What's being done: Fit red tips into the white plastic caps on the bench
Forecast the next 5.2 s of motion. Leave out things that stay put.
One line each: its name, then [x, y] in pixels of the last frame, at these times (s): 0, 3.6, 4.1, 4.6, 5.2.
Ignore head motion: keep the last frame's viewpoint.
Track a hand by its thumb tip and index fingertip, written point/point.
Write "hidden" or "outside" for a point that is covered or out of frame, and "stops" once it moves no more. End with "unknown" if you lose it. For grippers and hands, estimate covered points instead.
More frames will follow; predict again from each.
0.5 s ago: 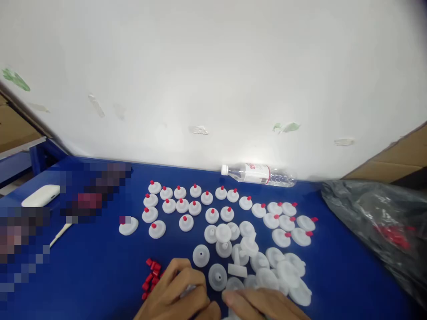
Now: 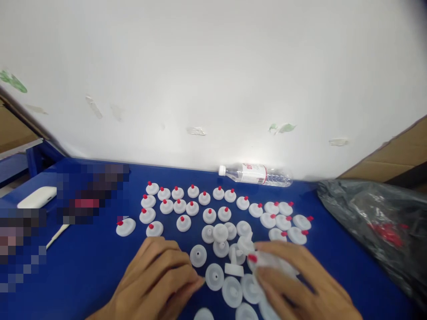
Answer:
white plastic cap: [270, 264] [260, 234] [260, 234] hidden hidden
small red tip: [252, 259] [264, 230] [264, 230] hidden hidden

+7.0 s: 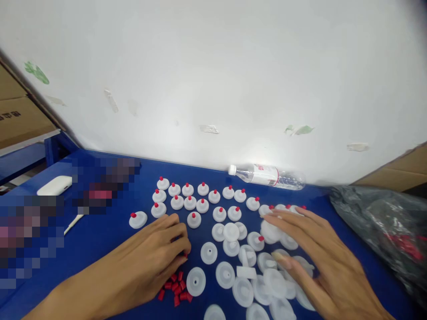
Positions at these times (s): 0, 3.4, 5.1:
white plastic cap: [270, 231] hidden [256, 221]
white plastic cap: [231, 232] [256, 240] [222, 257]
right hand: [279, 251]/[267, 222] [251, 256]/[243, 230] [235, 274]/[224, 247]

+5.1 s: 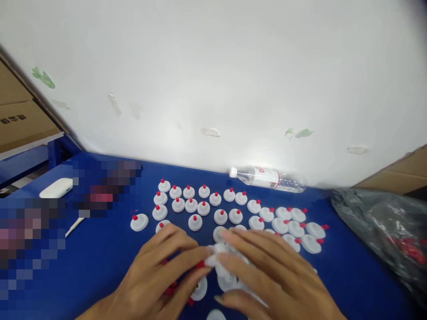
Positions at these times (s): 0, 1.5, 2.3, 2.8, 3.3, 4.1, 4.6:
white plastic cap: [223, 260] [204, 236] stops
white plastic cap: hidden hidden [227, 273] [229, 290] [229, 285] [244, 238] [243, 237]
small red tip: [200, 264] [205, 232] stops
left hand: [197, 262]/[211, 259] [190, 270]/[193, 282] [198, 272]/[219, 267] [209, 287]/[212, 292] [207, 291]/[211, 287] [201, 293]/[196, 282] [199, 285]/[194, 289]
right hand: [237, 276]/[225, 249] [260, 251]/[240, 242] [235, 285]/[217, 278] [232, 288]/[216, 286] [230, 286]/[217, 286] [250, 245]/[236, 242] [231, 274]/[221, 237]

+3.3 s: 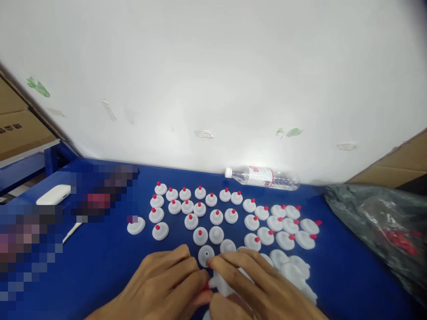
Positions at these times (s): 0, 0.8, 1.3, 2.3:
white plastic cap: [223, 283] [238, 237] [237, 236] [234, 234]
white plastic cap: [216, 235] [216, 235] [216, 235] [224, 255]
small red tip: [206, 286] hidden hidden [239, 234]
left hand: [201, 289]/[206, 285] [197, 292]/[193, 281] [196, 285]/[191, 289] [189, 265]/[193, 272]
right hand: [224, 283]/[212, 284] [243, 243]/[231, 240] [224, 271]/[216, 237] [239, 274]/[217, 267]

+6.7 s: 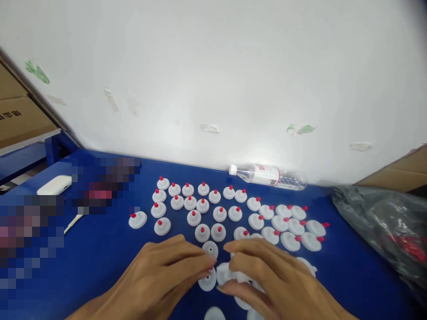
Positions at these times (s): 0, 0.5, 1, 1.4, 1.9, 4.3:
white plastic cap: [238, 271] [238, 262] [237, 255] [237, 249] [228, 251] hidden
small red tip: [210, 268] [220, 261] [229, 254] [236, 249] [231, 249] hidden

